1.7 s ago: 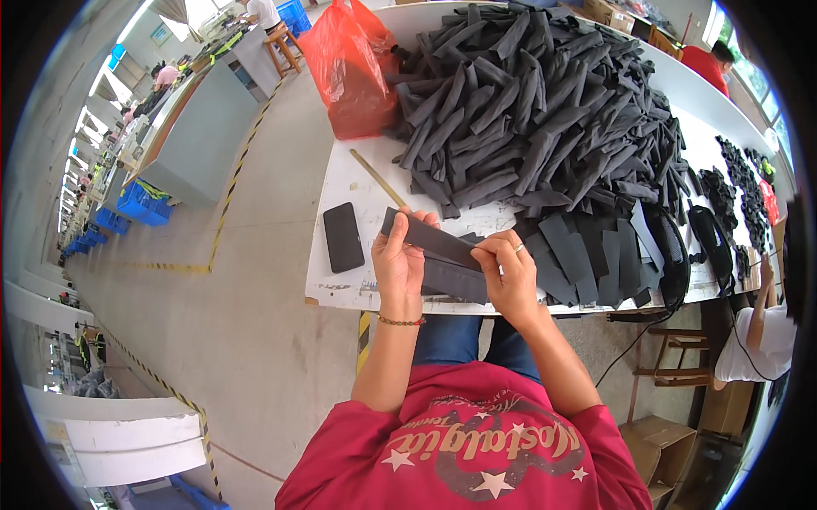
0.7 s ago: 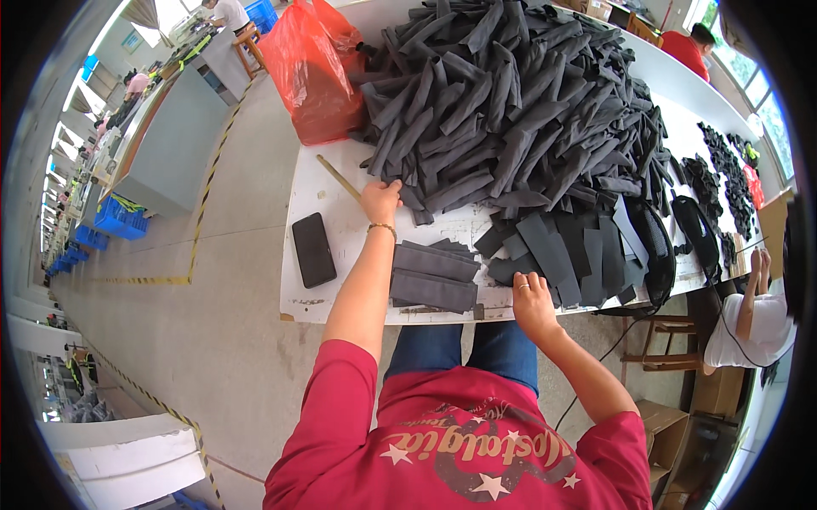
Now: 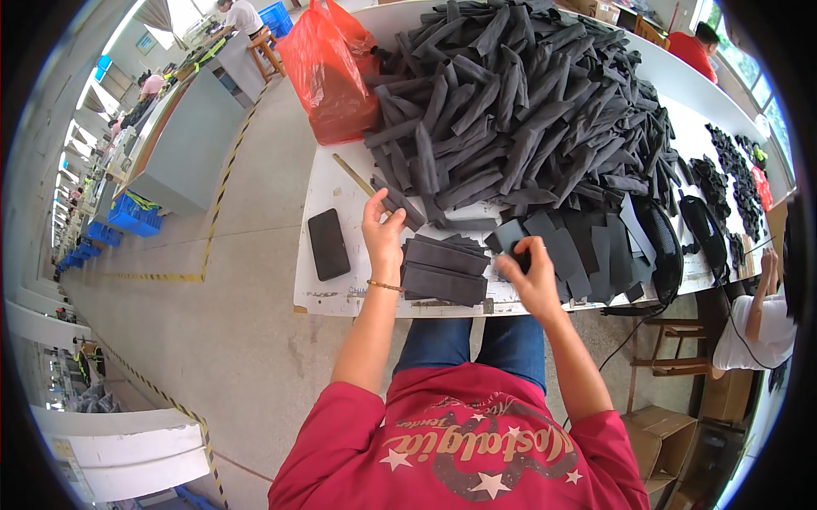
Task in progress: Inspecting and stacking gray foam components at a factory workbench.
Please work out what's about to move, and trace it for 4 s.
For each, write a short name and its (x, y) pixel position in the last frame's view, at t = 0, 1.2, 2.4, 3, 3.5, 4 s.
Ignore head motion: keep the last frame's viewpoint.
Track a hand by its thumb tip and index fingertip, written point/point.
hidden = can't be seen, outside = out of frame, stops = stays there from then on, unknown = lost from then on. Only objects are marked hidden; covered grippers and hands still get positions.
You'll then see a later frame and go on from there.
gray fabric sleeve: (398, 204) (428, 218) (419, 226) (436, 239) (427, 231) (428, 232)
flat black insert strip: (513, 244) (475, 250) (469, 257) (491, 260) hidden hidden
left hand: (404, 207)/(389, 191) (435, 203)/(434, 204) (450, 219)/(467, 217) (441, 215)/(457, 208) (448, 227)/(466, 218) (446, 222)/(464, 214)
right hand: (506, 259)/(522, 251) (479, 267)/(478, 244) (475, 271)/(481, 256) (490, 280)/(498, 271) (477, 276)/(487, 270) (477, 276)/(487, 270)

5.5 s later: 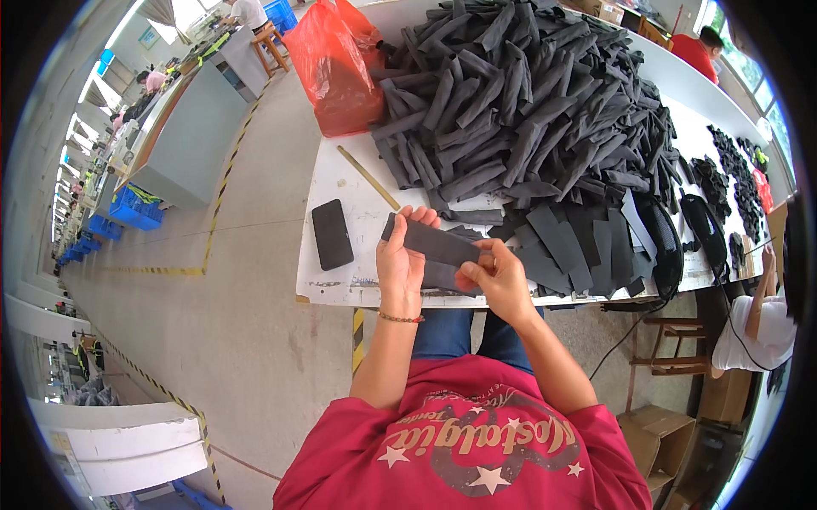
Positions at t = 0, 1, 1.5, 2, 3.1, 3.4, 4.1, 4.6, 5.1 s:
gray fabric sleeve: (433, 241) (457, 278) (457, 278) (457, 278) (457, 278) hidden hidden hidden hidden
gray fabric sleeve: (475, 217) (486, 201) (433, 206) (436, 214) (436, 226) (420, 231) (427, 236) (436, 229) (430, 229)
flat black insert strip: hidden (524, 262) (527, 230) (483, 248) (490, 240) (475, 251) hidden hidden hidden
left hand: (397, 214)/(410, 208) (478, 199)/(475, 196) (429, 212)/(429, 204) (441, 225)/(442, 207) (448, 217)/(447, 213) (454, 219)/(460, 209) (454, 228)/(462, 226) (433, 207)/(449, 198) (437, 215)/(453, 207)
right hand: (468, 263)/(473, 244) (535, 286)/(533, 270) (539, 236)/(545, 221) (483, 267)/(490, 241) (494, 254)/(491, 236) (467, 265)/(478, 233) (469, 276)/(475, 260) (486, 268)/(489, 260) (476, 264)/(478, 259)

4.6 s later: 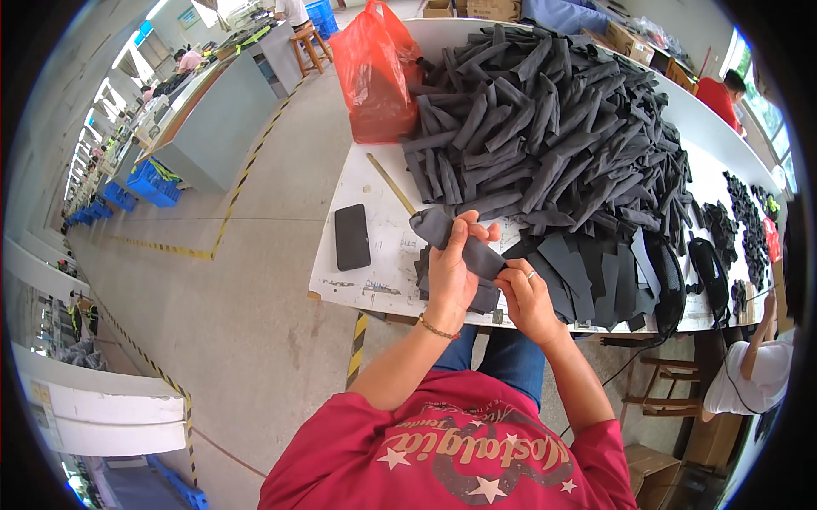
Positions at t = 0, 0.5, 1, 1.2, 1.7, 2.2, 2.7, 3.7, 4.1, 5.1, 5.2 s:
gray fabric sleeve: (458, 242) (452, 242) (452, 241) (452, 241) (459, 250) (467, 251) (469, 263) (464, 291) stops
gray fabric sleeve: hidden hidden hidden hidden hidden (423, 176) (423, 176) (415, 177) (410, 187) (458, 231) (458, 229)
flat black insert strip: hidden hidden hidden hidden hidden hidden hidden (540, 288) (544, 292) (498, 261) (499, 257)
left hand: (458, 221)/(474, 215) (460, 229)/(475, 224) (458, 224)/(474, 218) (447, 219)/(464, 210) (422, 221)/(431, 218) (430, 215)/(438, 215) (437, 223)/(446, 224) (413, 176)/(407, 180) (403, 186)/(405, 188) (460, 226)/(464, 224) (461, 227)/(467, 225)
right hand: (499, 285)/(503, 278) (490, 281)/(493, 276) (487, 276)/(495, 271) (494, 265)/(502, 268) (503, 262)/(508, 265) (495, 270)/(505, 251) (505, 262)/(506, 262) (542, 309)/(545, 291) (546, 305)/(545, 298) (506, 273)/(510, 261) (512, 271)/(514, 261)

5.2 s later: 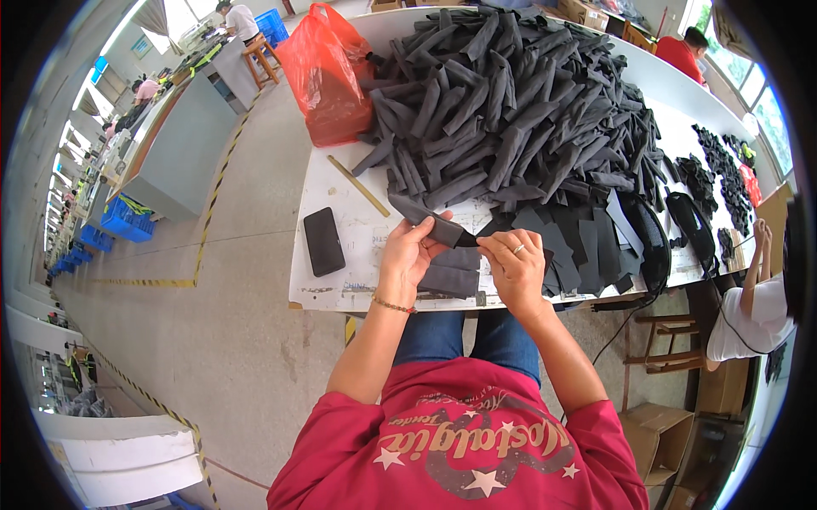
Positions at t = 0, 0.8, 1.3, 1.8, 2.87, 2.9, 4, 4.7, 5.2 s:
gray fabric sleeve: (425, 218) (415, 230) (419, 237) (418, 234) (412, 235) (412, 234) (428, 241) (431, 275) (440, 278)
flat black insert strip: (470, 240) (468, 260) hidden hidden hidden hidden hidden hidden hidden
left hand: (428, 215)/(434, 212) (453, 230)/(466, 224) (451, 230)/(465, 222) (423, 217)/(438, 208) (415, 218)/(430, 207) (411, 217)/(428, 205) (421, 219)/(439, 210) (387, 245)/(397, 243) (372, 182)/(372, 182)
right hand: (486, 251)/(485, 241) (465, 276)/(469, 253) (468, 274)/(473, 258) (468, 267)/(473, 261) (456, 254)/(461, 253) (455, 250)/(460, 250) (490, 252)/(486, 246) (468, 277)/(468, 275) (520, 281)/(526, 259)

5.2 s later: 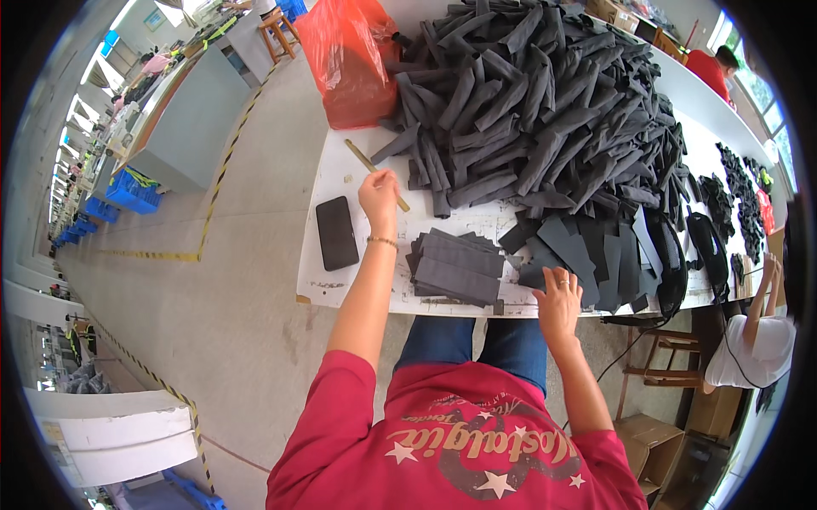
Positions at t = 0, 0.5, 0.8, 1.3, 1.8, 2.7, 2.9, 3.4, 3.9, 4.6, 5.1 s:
gray fabric sleeve: (396, 144) (380, 135) (398, 172) (440, 210) (455, 222) (416, 235) (408, 227) (430, 243) (448, 240) (443, 241) (441, 241)
flat black insert strip: (541, 277) (538, 286) (521, 243) (503, 258) (499, 252) (483, 265) (476, 257) (473, 268) hidden hidden hidden
left hand: (392, 173)/(391, 172) (378, 142)/(376, 144) (386, 170)/(400, 174) (436, 199)/(441, 199) (455, 212)/(459, 212) (452, 224)/(468, 219) (458, 223)/(472, 218) (459, 241)/(475, 234) (451, 217)/(466, 205) (460, 230)/(475, 221) (448, 228)/(465, 218)
right hand: (538, 290)/(547, 269) (544, 291)/(543, 287) (511, 256)/(531, 246) (497, 274)/(510, 245) (507, 265)/(510, 252) (490, 286)/(498, 270) (488, 278)/(495, 271) (472, 285)/(477, 278) (494, 286)/(499, 282) (489, 279)/(491, 272) (483, 283)/(487, 276)

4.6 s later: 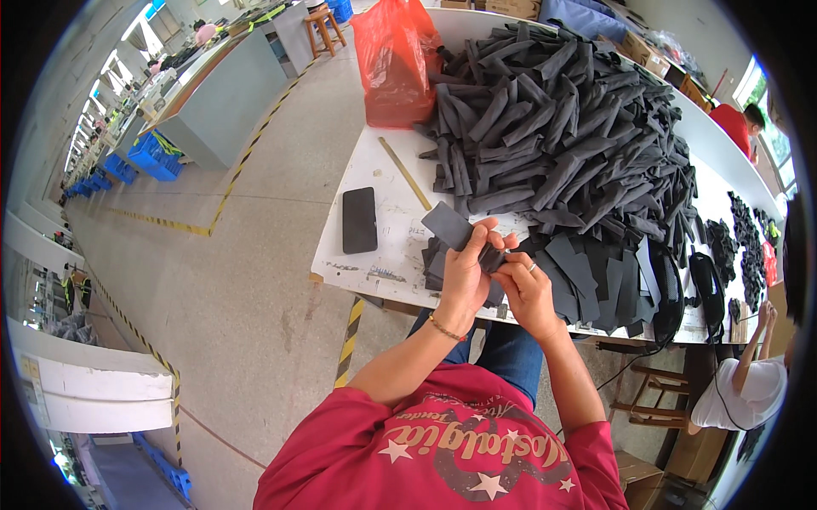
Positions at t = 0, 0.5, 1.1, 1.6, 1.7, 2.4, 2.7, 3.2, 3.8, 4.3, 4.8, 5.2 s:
gray fabric sleeve: (462, 236) (460, 236) (461, 240) (461, 247) (462, 254) (472, 277) stops
gray fabric sleeve: hidden hidden hidden hidden hidden (441, 176) (443, 176) (452, 176) (457, 181) (488, 222) (482, 215) (482, 216)
flat black insert strip: hidden hidden hidden hidden hidden (542, 297) (553, 287) (565, 268) (544, 250) (532, 252) (534, 260) (534, 252)
left hand: (479, 226)/(494, 222) (469, 224)/(485, 218) (462, 217)/(482, 211) (430, 215)/(441, 209) (426, 217)/(437, 213) (424, 161)/(425, 164) (440, 162)/(440, 163) (435, 171)/(434, 174) (445, 163)/(437, 166) (475, 189)/(472, 198) (489, 222)/(497, 216) (484, 220)/(495, 220)
right hand: (499, 277)/(502, 271) (494, 280)/(498, 274) (500, 248)/(501, 250) (486, 276)/(491, 268) (487, 279)/(492, 268) (548, 310)/(557, 290) (549, 318)/(547, 303) (564, 279)/(573, 270) (530, 262)/(556, 237) (511, 253)/(509, 253) stops

